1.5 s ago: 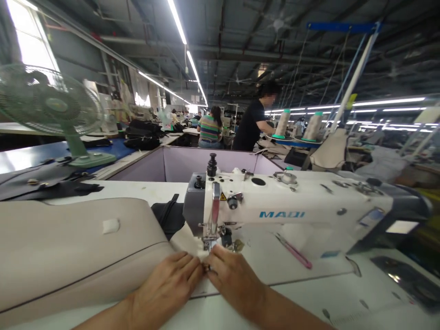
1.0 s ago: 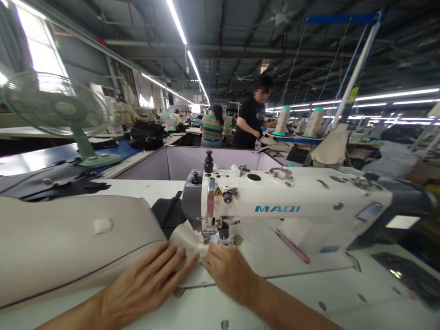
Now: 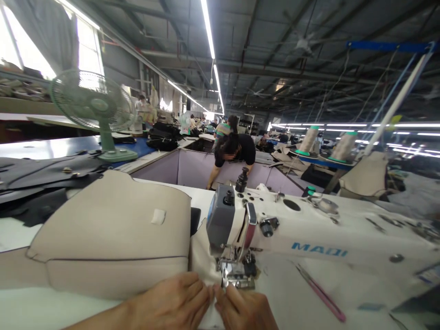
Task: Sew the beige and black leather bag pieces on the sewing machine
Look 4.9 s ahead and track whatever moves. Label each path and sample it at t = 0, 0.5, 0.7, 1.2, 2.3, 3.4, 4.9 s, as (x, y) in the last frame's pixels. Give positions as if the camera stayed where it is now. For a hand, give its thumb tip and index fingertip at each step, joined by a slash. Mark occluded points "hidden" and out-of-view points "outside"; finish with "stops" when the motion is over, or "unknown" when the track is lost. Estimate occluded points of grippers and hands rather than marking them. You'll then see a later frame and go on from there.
beige leather piece with small white patch: (120, 238) (116, 235) (114, 234) (111, 242) (122, 240) (115, 241) hidden
left hand: (204, 305)/(210, 299) (204, 298)/(208, 292) (205, 298)/(210, 292) (207, 299)/(212, 290) (210, 292)/(216, 286) (211, 285)/(215, 281) unknown

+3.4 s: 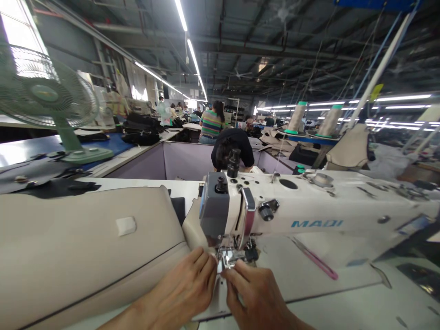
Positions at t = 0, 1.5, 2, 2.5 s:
beige leather piece with black trim and straps: hidden outside (50, 245) (92, 263)

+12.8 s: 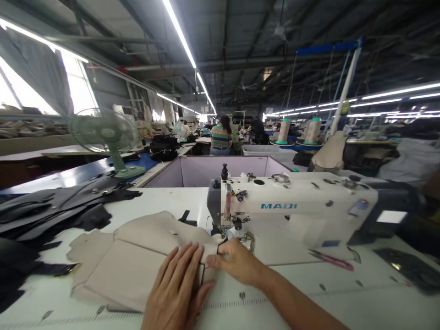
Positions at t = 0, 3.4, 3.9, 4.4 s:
beige leather piece with black trim and straps: (141, 261) (174, 249) (179, 242) (179, 230)
right hand: (204, 264)/(217, 271) (232, 263)/(218, 262) (231, 251)/(218, 249) (232, 256)/(220, 252)

